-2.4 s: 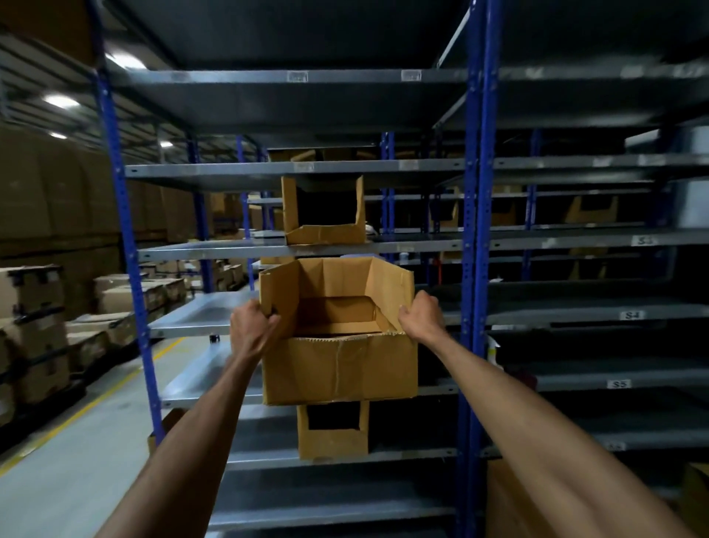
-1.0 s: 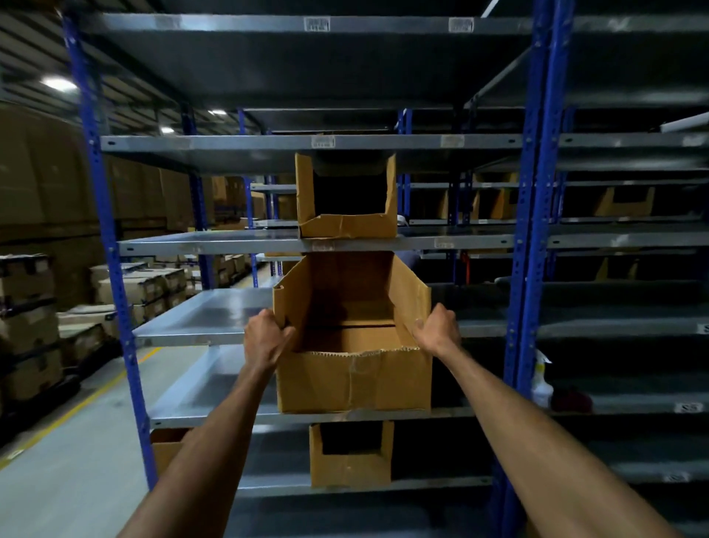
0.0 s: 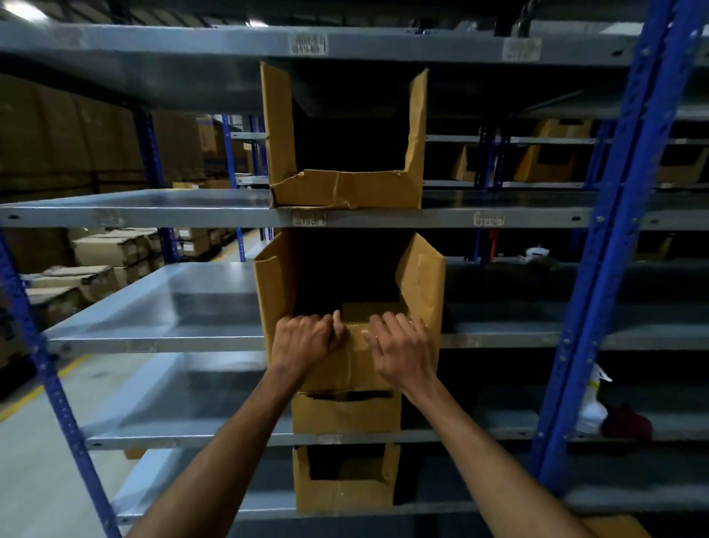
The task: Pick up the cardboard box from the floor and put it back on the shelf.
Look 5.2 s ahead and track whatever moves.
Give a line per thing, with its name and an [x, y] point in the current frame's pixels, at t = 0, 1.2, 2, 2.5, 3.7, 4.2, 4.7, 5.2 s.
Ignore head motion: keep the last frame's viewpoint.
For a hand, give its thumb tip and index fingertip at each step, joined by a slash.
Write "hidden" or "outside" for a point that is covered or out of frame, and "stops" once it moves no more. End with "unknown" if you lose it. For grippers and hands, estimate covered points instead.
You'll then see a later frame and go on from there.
open-front cardboard box: [349, 314] [348, 287] [349, 287] [348, 288] [341, 282] stops
open-front cardboard box: [347, 412] [347, 412] [347, 412] [347, 412] [345, 403] [346, 411] [350, 429] [354, 441]
left hand: [334, 315]/[322, 329] [333, 278]/[325, 289] [293, 272]/[288, 275] [289, 276]/[283, 278] [324, 432]/[333, 426] [294, 378]/[289, 380] [291, 393]/[288, 396] [293, 393]/[292, 393]
right hand: [366, 329]/[374, 318] [359, 285]/[367, 278] [398, 276]/[402, 285] [399, 275]/[404, 284] [365, 431]/[359, 425] [386, 378]/[406, 362] [404, 397]/[410, 397] [415, 394]/[416, 400]

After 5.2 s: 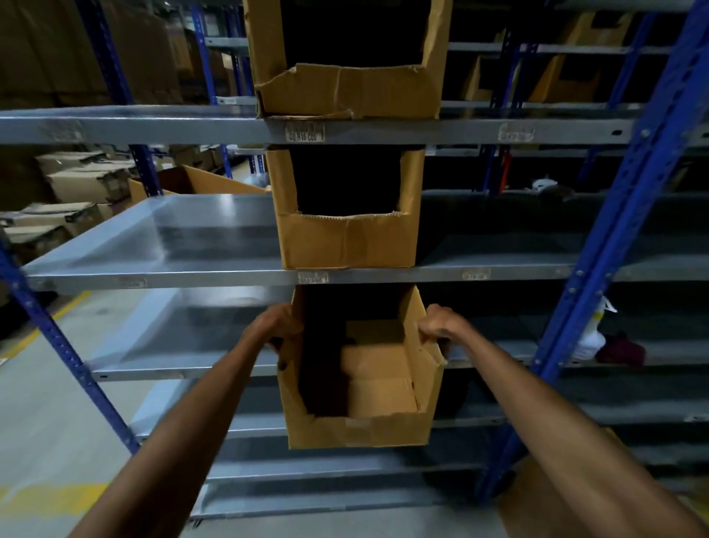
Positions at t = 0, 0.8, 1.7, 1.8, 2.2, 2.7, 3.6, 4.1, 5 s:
open-front cardboard box: [360, 372] [371, 392] [261, 496] [212, 535] outside outside outside outside outside
left hand: [296, 327]/[295, 328] [306, 320]/[303, 321] [152, 440]/[136, 447] [78, 495]/[58, 510] outside unknown
right hand: [422, 327]/[423, 333] [428, 315]/[425, 323] [340, 395]/[338, 401] [300, 420]/[299, 422] outside outside outside outside outside

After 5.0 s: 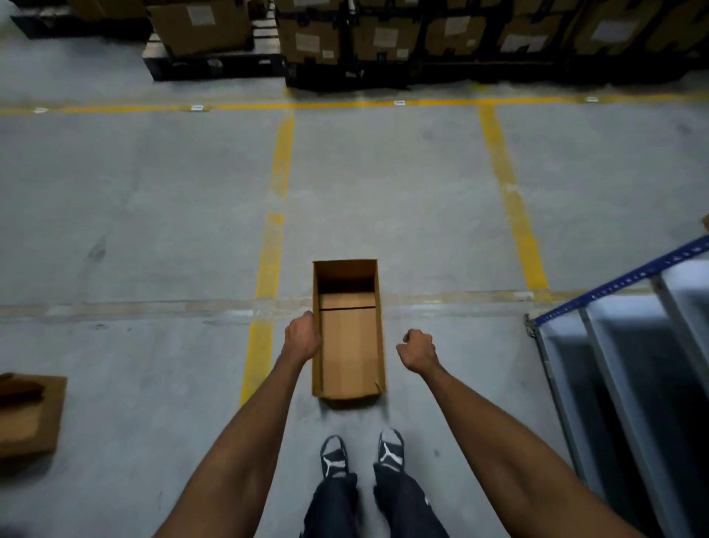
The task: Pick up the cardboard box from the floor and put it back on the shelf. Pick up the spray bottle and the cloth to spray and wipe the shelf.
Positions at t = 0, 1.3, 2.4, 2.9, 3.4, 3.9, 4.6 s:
left hand: [310, 334]/[309, 320] outside unknown

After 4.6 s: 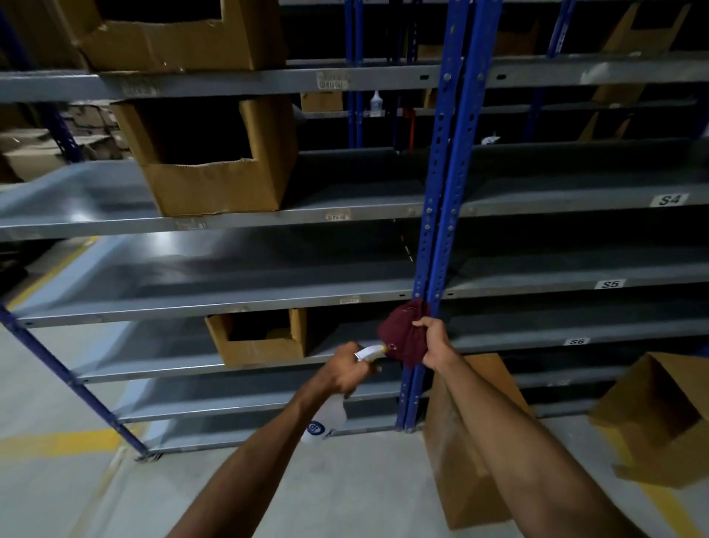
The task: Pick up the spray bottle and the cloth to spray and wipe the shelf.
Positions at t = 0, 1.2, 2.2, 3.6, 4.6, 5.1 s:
white spray bottle: [332, 402] [345, 367] [366, 330] [461, 260] stops
maroon cloth: [403, 332] [410, 319] [420, 290] [496, 262] [433, 197] [426, 210]
left hand: [380, 365]/[372, 365] [378, 323]/[369, 324] [401, 300]/[400, 301] [467, 278]/[458, 261] [401, 248]/[407, 243] [392, 226]/[389, 195]
right hand: [412, 327]/[402, 323] [400, 324]/[404, 312] [425, 300]/[415, 297] [480, 278]/[473, 279] [434, 223]/[426, 201] [438, 238]/[425, 214]

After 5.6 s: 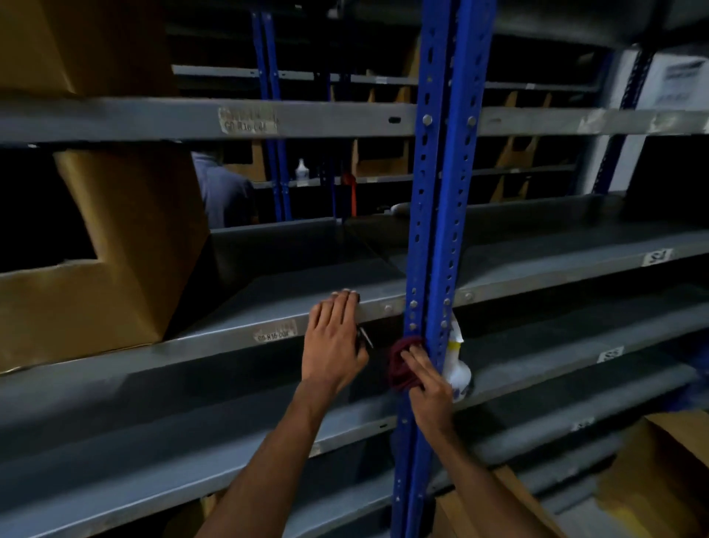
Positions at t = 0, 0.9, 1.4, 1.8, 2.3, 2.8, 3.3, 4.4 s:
maroon cloth: [404, 363] [402, 385] [403, 357] [400, 352] [397, 352] [401, 397] [383, 420] [372, 432]
left hand: [361, 338]/[352, 294] [369, 336]/[354, 300] [370, 326]/[355, 293] [367, 324]/[356, 295] [364, 327]/[353, 294] [377, 433]/[365, 417] [349, 447]/[356, 422] [289, 461]/[287, 437]
right hand: [424, 388]/[407, 346] [413, 396]/[405, 381] [414, 360]/[411, 348] [415, 358]/[410, 346] [409, 359]/[408, 346] [412, 404]/[407, 389] [398, 435]/[387, 415] [393, 448]/[374, 428]

